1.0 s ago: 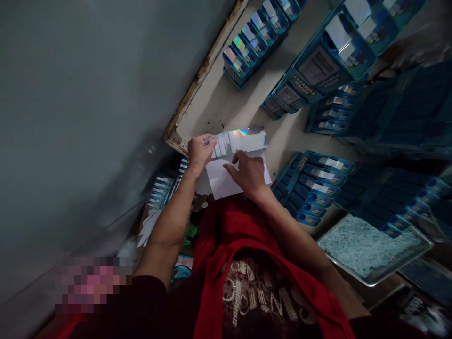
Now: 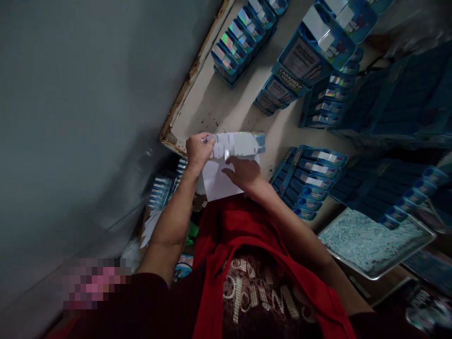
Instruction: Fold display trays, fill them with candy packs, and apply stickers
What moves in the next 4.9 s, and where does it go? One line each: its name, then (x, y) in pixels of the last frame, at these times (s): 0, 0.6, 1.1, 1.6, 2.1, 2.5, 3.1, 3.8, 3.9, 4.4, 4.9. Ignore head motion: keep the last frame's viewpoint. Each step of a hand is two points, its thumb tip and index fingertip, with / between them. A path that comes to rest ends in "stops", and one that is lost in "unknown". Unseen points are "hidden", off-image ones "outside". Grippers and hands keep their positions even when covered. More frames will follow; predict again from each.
white-backed holographic sticker sheet: (232, 164) (236, 145) (236, 145) (236, 145) (236, 145) (236, 145) (236, 145) (230, 158) (230, 160) (230, 170) (228, 172)
holographic sticker strip: (227, 154) (277, 197) (307, 196) (301, 189) (310, 191) stops
holographic sticker strip: hidden hidden hidden hidden hidden (321, 226) (301, 202) hidden hidden hidden (304, 200)
left hand: (213, 139)/(213, 137) (274, 191)/(265, 188) (294, 192)/(293, 187) (296, 184)/(289, 176) (314, 218)/(299, 200) (315, 218)/(293, 212) (298, 197)/(286, 192) (224, 148)/(225, 153) (224, 155)/(225, 158) (227, 151)/(229, 149) (223, 153)/(225, 152)
right hand: (226, 171)/(228, 163) (294, 205)/(292, 205) (324, 198)/(318, 200) (313, 189)/(316, 189) (364, 212)/(352, 215) (328, 221)/(333, 215) unknown

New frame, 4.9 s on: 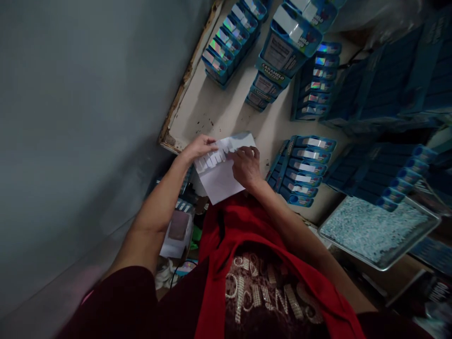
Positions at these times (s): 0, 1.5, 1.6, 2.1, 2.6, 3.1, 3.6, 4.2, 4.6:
white-backed holographic sticker sheet: (225, 168) (222, 144) stops
bundle of six blue candy trays: (304, 169) (304, 169) (304, 169) (309, 164) (350, 78) stops
holographic sticker strip: hidden (292, 200) (289, 198) (339, 108) stops
holographic sticker strip: hidden hidden hidden hidden hidden (327, 165) (304, 146) stops
left hand: (219, 150)/(220, 149) (290, 197)/(277, 193) (285, 188)/(270, 183) unknown

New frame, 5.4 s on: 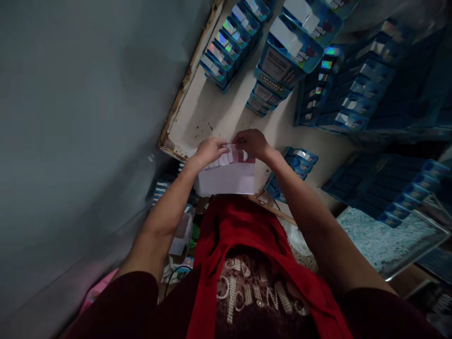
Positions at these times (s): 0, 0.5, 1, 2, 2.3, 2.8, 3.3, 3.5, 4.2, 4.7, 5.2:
white-backed holographic sticker sheet: (226, 169) (226, 178) (227, 178) (232, 160) (232, 160) (232, 160) (232, 160) (234, 165) (235, 166) (235, 169) (235, 173)
holographic sticker strip: hidden hidden (234, 157) (281, 188) (297, 165) stops
left hand: (229, 152)/(227, 148) (228, 150)/(225, 153) (227, 152)/(227, 154) (280, 182)/(269, 184) (292, 161)/(285, 165) (290, 158)/(285, 161) (233, 122)/(227, 115) (226, 144)/(221, 131) (233, 144)/(234, 141) (232, 144)/(238, 140) (240, 147)/(242, 147)
right hand: (236, 147)/(233, 145) (239, 162)/(230, 154) (240, 164)/(236, 160) (287, 188)/(285, 191) (305, 168)/(302, 171) (303, 162)/(300, 166) (305, 165)/(313, 164) (311, 171)/(313, 168) (280, 164)/(283, 164) (253, 144)/(249, 135) (248, 144)/(243, 141)

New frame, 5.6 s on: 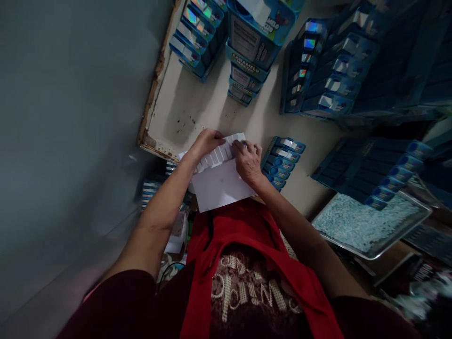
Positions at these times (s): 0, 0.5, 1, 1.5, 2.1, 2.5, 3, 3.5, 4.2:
white-backed holographic sticker sheet: (220, 174) (221, 155) (217, 150) (217, 150) (217, 150) (217, 150) (217, 150) (217, 150) (230, 166)
holographic sticker strip: hidden (249, 153) (267, 170) (277, 162) (277, 162) (282, 163) stops
holographic sticker strip: hidden hidden hidden (279, 180) (284, 178) (288, 182) (273, 170) stops
left hand: (224, 142)/(225, 144) (226, 128)/(227, 119) (266, 165)/(259, 165) (275, 159)/(269, 161) (275, 154)/(264, 155) (288, 182)/(277, 178) (276, 170)/(264, 172) (259, 156)/(253, 156) (229, 140)/(228, 138)
right hand: (238, 153)/(230, 145) (253, 160)/(250, 158) (272, 171)/(271, 177) (285, 162)/(283, 166) (287, 161)/(296, 170) (301, 166)/(299, 175) (282, 172)/(290, 173) (281, 170)/(293, 172) (256, 143)/(251, 139)

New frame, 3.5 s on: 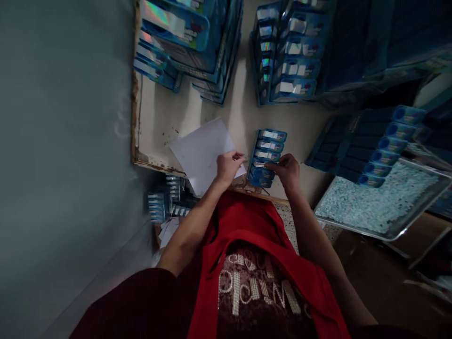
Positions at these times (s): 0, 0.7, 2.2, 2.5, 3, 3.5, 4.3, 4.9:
white-backed holographic sticker sheet: (203, 153) (217, 166) (201, 154) stops
holographic sticker strip: hidden hidden (251, 184) (259, 177) (254, 184) (257, 174) (259, 173) (261, 172)
left hand: (243, 152)/(238, 152) (212, 141)/(209, 140) (247, 177)/(242, 179) (251, 177)/(246, 179) (250, 182)/(243, 184) (252, 171)/(247, 175) (258, 166)/(250, 167) (221, 127)/(220, 125)
right hand: (267, 161)/(280, 161) (234, 140)/(230, 136) (258, 185)/(258, 188) (273, 180)/(271, 183) (255, 193)/(255, 178) (265, 173)/(265, 178) (272, 172)/(279, 176) outside

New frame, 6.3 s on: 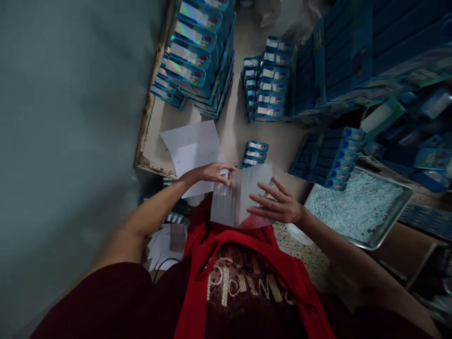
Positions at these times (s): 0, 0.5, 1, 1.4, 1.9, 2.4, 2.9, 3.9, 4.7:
full holographic sticker sheet: (242, 196) (223, 185) (217, 179) (218, 183) (209, 169) stops
holographic sticker strip: hidden hidden hidden hidden (220, 195) (241, 194) (244, 186) hidden hidden
holographic sticker strip: hidden hidden hidden hidden hidden (249, 206) (245, 197) (343, 171) (345, 134)
left hand: (230, 187)/(235, 173) (214, 182)/(213, 179) (202, 175)/(203, 176) (204, 174)/(200, 178) (205, 156)/(202, 152) (238, 191)/(234, 192) (239, 182)/(237, 183) (345, 168)/(324, 165) (339, 129)/(335, 131)
right hand: (258, 208)/(246, 212) (225, 173)/(222, 164) (216, 185)/(209, 179) (209, 177)/(206, 169) (218, 196)/(227, 191) (247, 193)/(249, 197) (249, 184)/(251, 189) (356, 176)/(358, 165) (356, 131)/(365, 128)

